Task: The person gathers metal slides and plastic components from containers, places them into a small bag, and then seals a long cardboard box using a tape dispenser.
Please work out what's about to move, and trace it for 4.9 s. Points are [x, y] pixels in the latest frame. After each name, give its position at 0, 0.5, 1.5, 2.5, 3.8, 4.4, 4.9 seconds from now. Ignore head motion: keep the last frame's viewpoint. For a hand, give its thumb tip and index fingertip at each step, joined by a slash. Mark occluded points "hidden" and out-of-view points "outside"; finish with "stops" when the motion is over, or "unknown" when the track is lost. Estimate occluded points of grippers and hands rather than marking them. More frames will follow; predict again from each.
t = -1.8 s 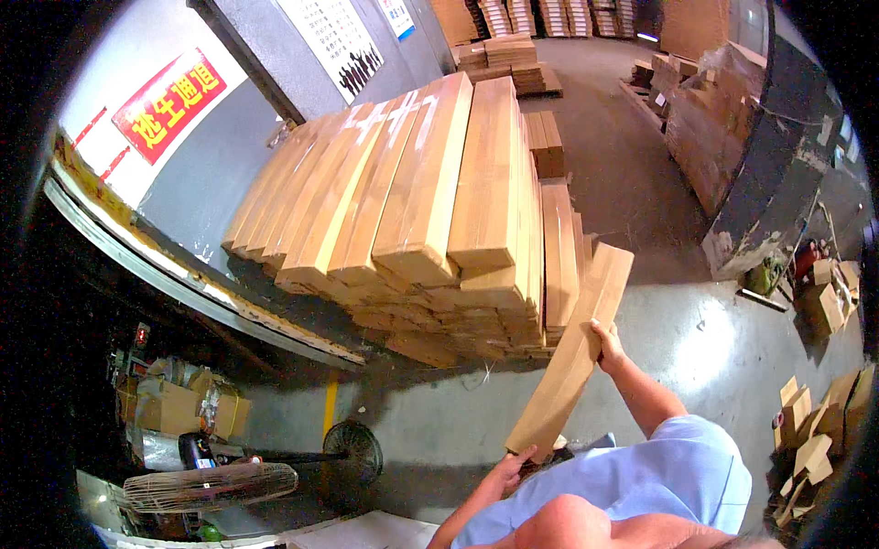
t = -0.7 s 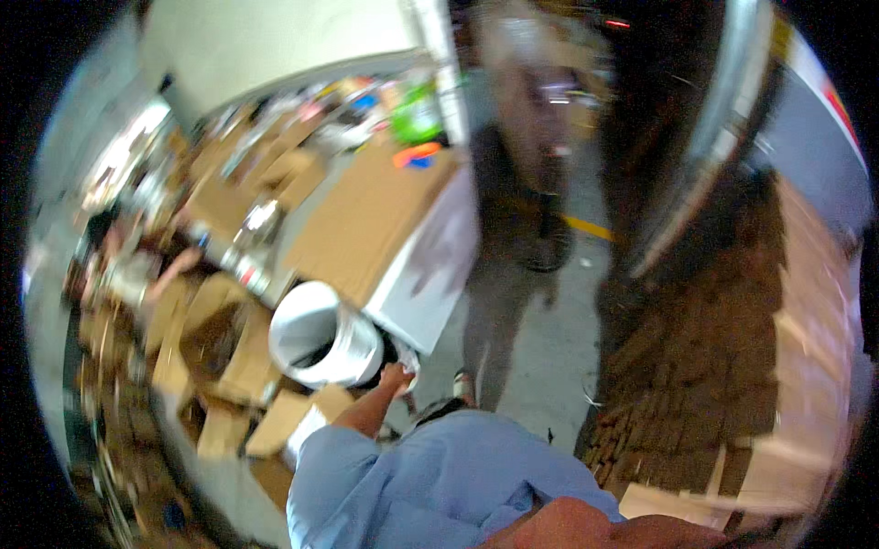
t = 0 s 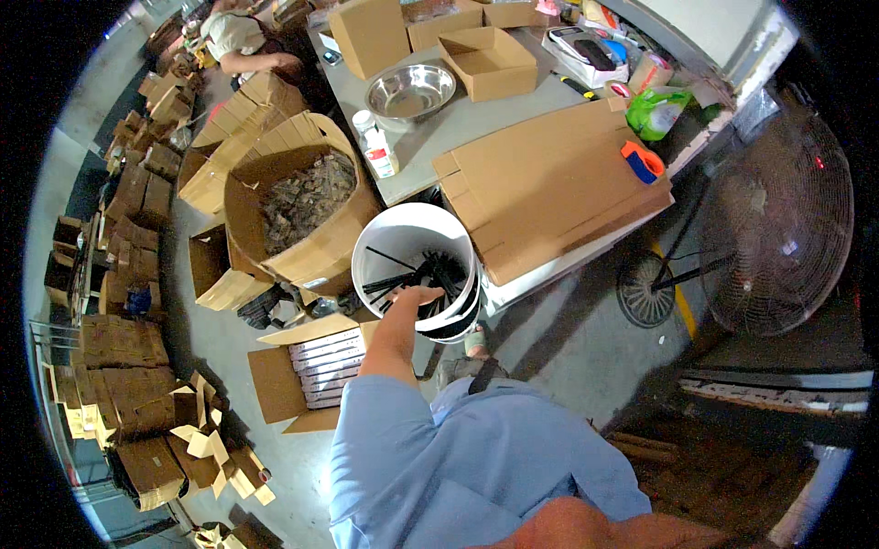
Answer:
bunch of black rods: hidden [420, 271] [535, 159] [510, 158] [533, 137] [582, 113] [582, 113]
white metal drawer slide: hidden hidden hidden hidden [335, 285] [516, 177] [509, 185]
orange and blue tape dispenser: [641, 161] [641, 161] [641, 161] [641, 161] [641, 161] [641, 161] [596, 99]
left hand: [437, 294]/[418, 292] [424, 299]/[423, 299] [512, 258]/[497, 252] [357, 364]/[354, 371] [391, 306]/[385, 310] [487, 202]/[474, 187] [480, 210]/[457, 195]
right hand: [592, 416]/[583, 422] [589, 335]/[590, 331] [549, 199]/[526, 164] [557, 177]/[559, 155] [562, 172]/[568, 153] [603, 164]/[603, 147] [597, 121]/[594, 119]

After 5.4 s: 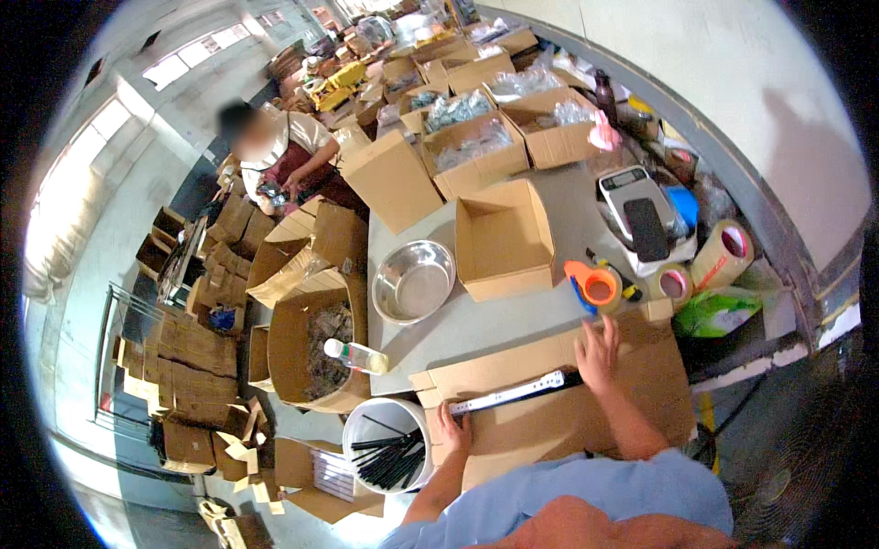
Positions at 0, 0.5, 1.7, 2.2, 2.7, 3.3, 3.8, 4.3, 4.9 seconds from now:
bag of black plastic parts: hidden hidden [431, 279] [431, 279] [431, 279] [433, 273] [517, 334] [591, 377] [587, 378]
left hand: [468, 414]/[446, 401] [469, 411]/[450, 397] outside/[272, 530] outside [405, 443]/[403, 432] [497, 446]/[500, 438] [500, 446]/[498, 439] [499, 473]/[515, 444] [497, 469]/[513, 437]
right hand: [582, 345]/[592, 323] [591, 389]/[599, 362] [581, 423]/[599, 399] [579, 420]/[590, 397] [454, 325]/[444, 302] [442, 296]/[429, 277] [523, 365]/[521, 331] [589, 409]/[586, 381] [578, 387]/[587, 354]

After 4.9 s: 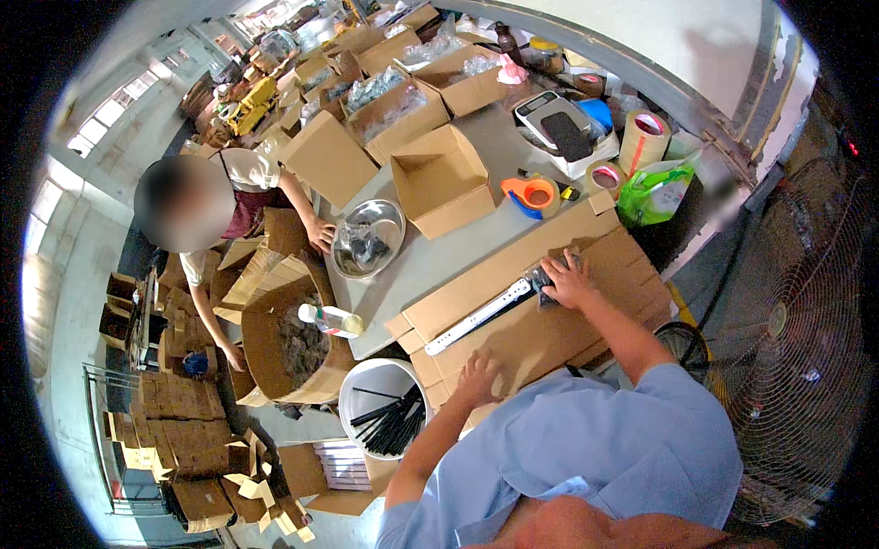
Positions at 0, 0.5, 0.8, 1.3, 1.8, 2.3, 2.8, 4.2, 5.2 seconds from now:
bag of black plastic parts: [365, 247] [365, 247] [365, 247] [371, 242] [602, 249] [581, 270] [590, 262] stops
left hand: [498, 398]/[502, 361] [473, 347]/[473, 343] [485, 354]/[481, 352] [487, 359]/[486, 350] [485, 361]/[479, 361] [485, 366]/[480, 368] [490, 359]/[481, 361] [483, 359]/[480, 357] [491, 360]/[488, 352]
right hand: [547, 293]/[545, 261] [482, 268]/[478, 251] [392, 258]/[387, 244] [389, 242]/[388, 232] [596, 238]/[604, 239] [583, 258]/[591, 236] [522, 273]/[523, 256] [567, 362]/[506, 393] [380, 235]/[377, 231]

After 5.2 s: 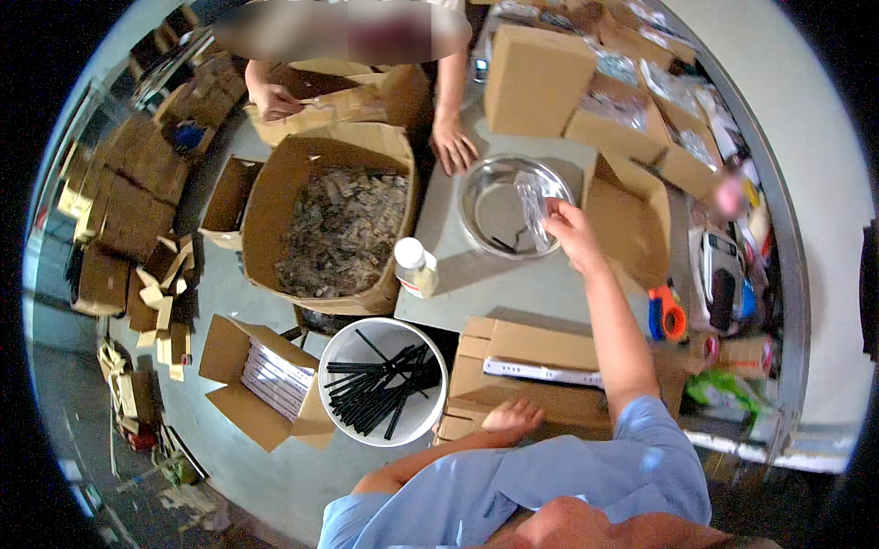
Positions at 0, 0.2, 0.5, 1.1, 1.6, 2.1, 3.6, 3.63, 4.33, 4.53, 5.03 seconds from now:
flat cardboard box blank: [563, 384] [568, 391] [574, 395] [567, 384] [561, 378] [567, 388] [579, 398] [581, 397] [572, 390] [573, 386] [568, 383]
clear bag of metal parts: [533, 210] [577, 339] [572, 412] [580, 402] [580, 402] [580, 402] [577, 413] [577, 414] [590, 404] stops
black wire hooks: [511, 242] [511, 242] [511, 242] [511, 242] [536, 204] [584, 262] hidden hidden hidden hidden hidden
right hand: [552, 225]/[548, 215] [596, 353]/[586, 336] [589, 419]/[584, 412] [547, 288]/[548, 282] [521, 220]/[543, 203] [568, 268]/[568, 269] [584, 408]/[582, 405] [586, 412]/[583, 409] [570, 325]/[570, 318] [548, 248]/[550, 239] [515, 224]/[517, 205]

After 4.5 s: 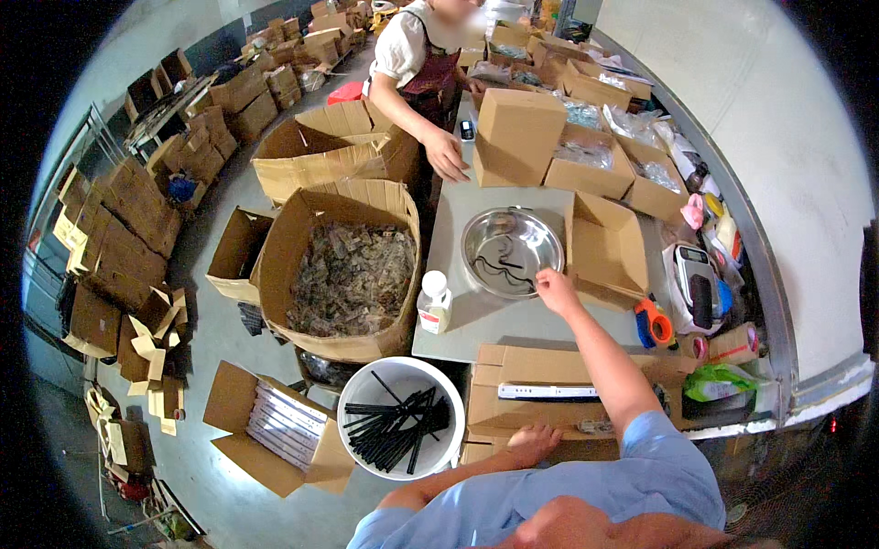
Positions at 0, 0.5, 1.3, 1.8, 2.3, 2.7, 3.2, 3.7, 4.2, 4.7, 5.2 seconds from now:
flat cardboard box blank: [577, 404] [571, 401] [584, 409] [596, 416] [596, 416] [596, 416] [589, 407] [581, 405] [573, 404] [575, 406] [583, 408]
black wire hooks: [503, 270] [492, 269] [641, 388] [671, 453] [691, 463] [675, 463] [696, 420] hidden hidden hidden hidden
steel bowl: [511, 253] [511, 253] [511, 253] [511, 253] [511, 253] [511, 253] [511, 253] [511, 253] [518, 253] [568, 320] [590, 374]
bunch of clear hardware bags: hidden hidden hidden hidden hidden [506, 261] [506, 261] [506, 261] [515, 258] [562, 326] [558, 405]
left hand: [548, 444]/[552, 434] [554, 440]/[555, 432] [561, 435]/[550, 419] [576, 446]/[575, 438] [558, 423]/[560, 427] [568, 435]/[564, 432] [530, 443]/[541, 422] [531, 431]/[522, 430] [573, 446]/[588, 413] [577, 449]/[595, 425] [579, 445]/[587, 434]
right hand: [537, 283]/[538, 276] [504, 269]/[504, 252] [579, 391]/[579, 390] [568, 413]/[570, 408] [597, 402]/[591, 410] [568, 416]/[564, 418] [636, 399]/[635, 398] [611, 384]/[614, 373] [523, 283]/[516, 287] [594, 358]/[590, 351] [618, 392]/[626, 362]

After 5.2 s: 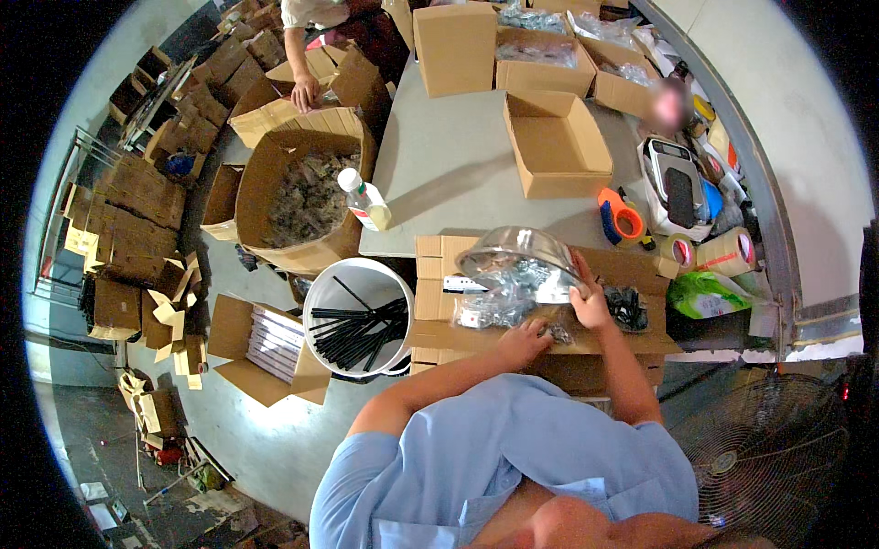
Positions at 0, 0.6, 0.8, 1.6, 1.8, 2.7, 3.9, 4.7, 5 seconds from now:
flat cardboard box blank: [543, 309] [542, 307] [542, 307] [538, 304] [540, 304] [545, 318] [550, 320] [562, 314] [562, 313]
steel bowl: [522, 261] [550, 242] [500, 184] [457, 182] stops
bunch of clear hardware bags: [497, 298] [505, 312] [499, 303] [485, 310] [489, 304] [519, 301] [519, 301] hidden hidden
left hand: [538, 349]/[547, 338] [520, 344]/[525, 330] [511, 316]/[516, 304] [431, 292]/[421, 279] [450, 305]/[452, 276] [485, 319]/[491, 262] [488, 320]/[493, 283] [513, 310]/[514, 279] [568, 339]/[576, 303]
right hand: [575, 289]/[578, 254] [603, 273]/[614, 244] [540, 223]/[541, 218] [515, 279]/[502, 267] [500, 316]/[483, 308] [552, 331]/[566, 282] [557, 331]/[568, 288] [564, 304]/[572, 285] [599, 336]/[603, 292]

